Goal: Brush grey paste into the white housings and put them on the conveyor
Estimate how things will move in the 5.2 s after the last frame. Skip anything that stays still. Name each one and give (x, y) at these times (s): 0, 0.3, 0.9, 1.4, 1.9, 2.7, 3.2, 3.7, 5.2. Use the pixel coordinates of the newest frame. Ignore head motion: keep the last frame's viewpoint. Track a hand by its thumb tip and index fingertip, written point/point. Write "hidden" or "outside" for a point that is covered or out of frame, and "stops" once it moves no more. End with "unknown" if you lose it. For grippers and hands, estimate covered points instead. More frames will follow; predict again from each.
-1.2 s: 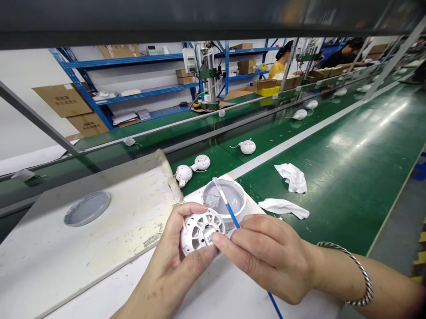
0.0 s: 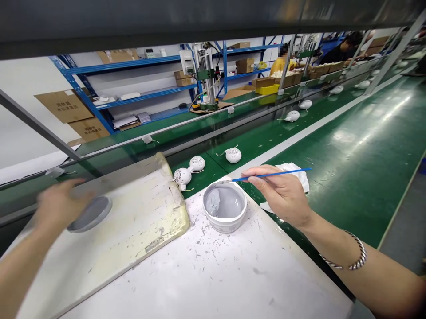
blue-handled brush: (266, 175) (256, 179) (251, 184) (245, 181) (245, 175) (248, 173) (242, 204) (241, 267) (241, 248)
round white vented housing: (182, 176) (186, 175) (157, 173) (155, 193) (161, 204) (163, 232) (180, 243) (178, 241) (203, 255)
left hand: (126, 182)/(115, 176) (192, 172)/(190, 169) (148, 163)/(154, 161) (161, 191)/(146, 179) (163, 197)/(155, 179) (173, 202)/(175, 202) (181, 211)/(192, 210) (183, 211)/(190, 212) (214, 255)/(204, 226)
right hand: (252, 178)/(243, 178) (248, 181)/(240, 181) (241, 187)/(235, 188) (239, 178)/(240, 180) (246, 168)/(248, 172) (248, 166)/(250, 170) (239, 203)/(240, 204) (247, 281)/(240, 291) (252, 278)/(222, 267)

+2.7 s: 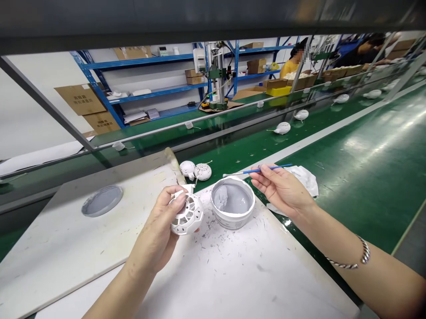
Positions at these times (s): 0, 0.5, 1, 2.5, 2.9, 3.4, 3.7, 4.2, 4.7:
blue-handled brush: (258, 171) (254, 198) (252, 257) (253, 239) (246, 237) (258, 225) (277, 180) (262, 181) (257, 180)
round white vented housing: (186, 214) (198, 227) (195, 225) (215, 242) (213, 237) (132, 196) hidden hidden hidden
left hand: (186, 192)/(186, 194) (193, 202)/(202, 202) (194, 201)/(200, 204) (225, 244)/(215, 217) (212, 234)/(208, 214) (127, 195)/(114, 181) unknown
right hand: (259, 164)/(260, 168) (251, 198)/(253, 198) (258, 270)/(250, 278) (264, 266)/(232, 255) (252, 259)/(224, 244) (257, 221)/(236, 215) (260, 181)/(250, 174) (251, 183)/(246, 183) (247, 183)/(245, 183)

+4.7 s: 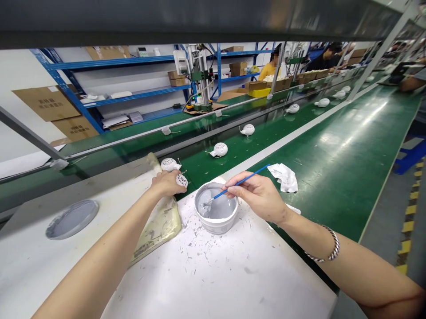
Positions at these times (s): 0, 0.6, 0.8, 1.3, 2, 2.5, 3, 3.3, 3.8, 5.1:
blue-handled brush: (238, 183) (236, 175) (237, 175) (236, 176) (238, 200) (247, 256) (270, 206) (240, 258) (237, 249) (256, 178)
round white vented housing: (180, 182) (144, 201) (153, 211) (149, 230) (174, 247) (173, 248) (183, 267) (205, 302) (200, 255) hidden
left hand: (184, 181)/(179, 174) (174, 200)/(152, 179) (175, 209)/(165, 187) (152, 195)/(168, 199) (173, 211)/(188, 216) (175, 211)/(190, 219) (176, 222)/(202, 234) (199, 254)/(223, 261) (211, 259)/(206, 229) unknown
right hand: (228, 187)/(227, 187) (235, 170)/(237, 174) (236, 170)/(238, 172) (237, 170)/(239, 174) (232, 201)/(236, 199) (244, 258)/(232, 273) (259, 217)/(254, 220) (222, 274)/(215, 275) (246, 276)/(215, 264) (241, 181)/(234, 178)

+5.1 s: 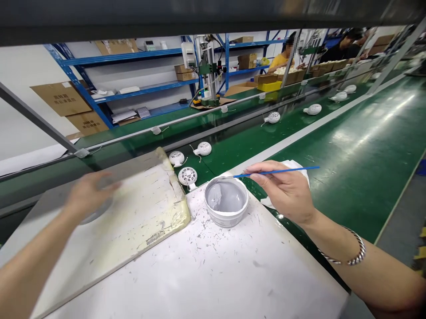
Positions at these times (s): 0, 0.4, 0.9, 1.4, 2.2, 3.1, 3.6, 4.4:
blue-handled brush: (270, 172) (259, 174) (254, 178) (246, 171) (248, 169) (247, 207) (257, 260) (244, 243)
round white vented housing: (188, 175) (195, 173) (162, 171) (161, 192) (180, 219) (179, 248) (175, 244) (216, 308)
right hand: (253, 175)/(246, 172) (247, 179)/(244, 179) (244, 182)/(242, 181) (247, 163)/(250, 167) (252, 162)/(254, 167) (241, 207)/(246, 205) (253, 263)/(240, 274) (233, 276)/(223, 268)

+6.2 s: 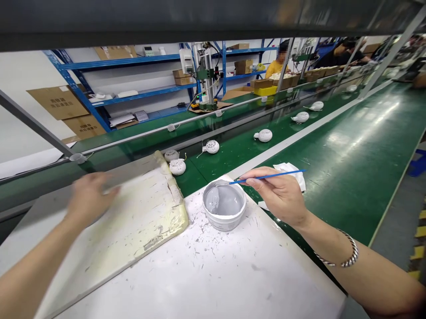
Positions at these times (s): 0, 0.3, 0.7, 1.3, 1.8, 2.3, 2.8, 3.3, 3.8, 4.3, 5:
blue-handled brush: (261, 178) (256, 180) (252, 180) (245, 173) (248, 173) (243, 185) (248, 207) (287, 194) (285, 188) (261, 180) (250, 180)
round white vented housing: (177, 166) (180, 164) (180, 164) (158, 179) (173, 226) (187, 246) (183, 246) (183, 249) (141, 219) (21, 224) hidden
round white vented housing: (212, 146) (212, 146) (212, 146) (212, 146) (212, 146) (212, 146) (212, 146) (212, 146) (212, 146) (212, 146) (182, 158)
left hand: (129, 180)/(130, 176) (189, 175)/(189, 167) (189, 171)/(188, 164) (159, 181)/(149, 167) (184, 222)/(181, 201) (190, 212)/(198, 219) (196, 229)/(195, 217) (198, 238)/(195, 220) (148, 217)/(141, 204) unknown
right hand: (249, 179)/(240, 179) (245, 183)/(239, 186) (241, 183)/(239, 187) (246, 166)/(248, 169) (247, 167)/(250, 171) (246, 175)/(250, 182) (238, 209)/(246, 210) (273, 195)/(281, 193) (261, 188)/(265, 187) (247, 183)/(244, 184) (241, 182)/(244, 183)

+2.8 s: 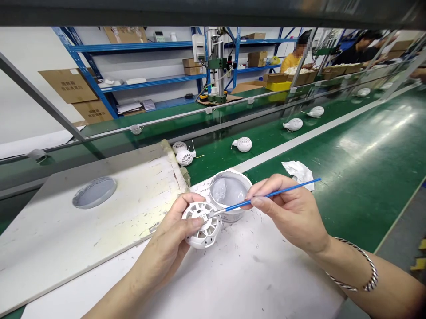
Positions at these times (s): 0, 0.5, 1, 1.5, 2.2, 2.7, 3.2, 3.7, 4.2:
blue-handled brush: (261, 198) (307, 186) (303, 180) (273, 173) (260, 173) (258, 168) (255, 168) (260, 167) (256, 193)
round white vented housing: (202, 224) (203, 226) (150, 200) (40, 191) hidden hidden hidden hidden hidden
round white vented housing: (184, 157) (184, 157) (184, 157) (184, 157) (187, 147) (168, 157) (193, 190) (196, 210) (201, 219)
left hand: (204, 215)/(203, 205) (207, 223)/(203, 206) (156, 200)/(149, 187) unknown
right hand: (250, 198)/(258, 200) (290, 186)/(300, 185) (274, 180)/(280, 178) (258, 175)/(255, 175) (251, 174)/(254, 176) (256, 162)/(258, 167) (258, 160)/(259, 166) (263, 159)/(265, 166) (251, 192)/(258, 193)

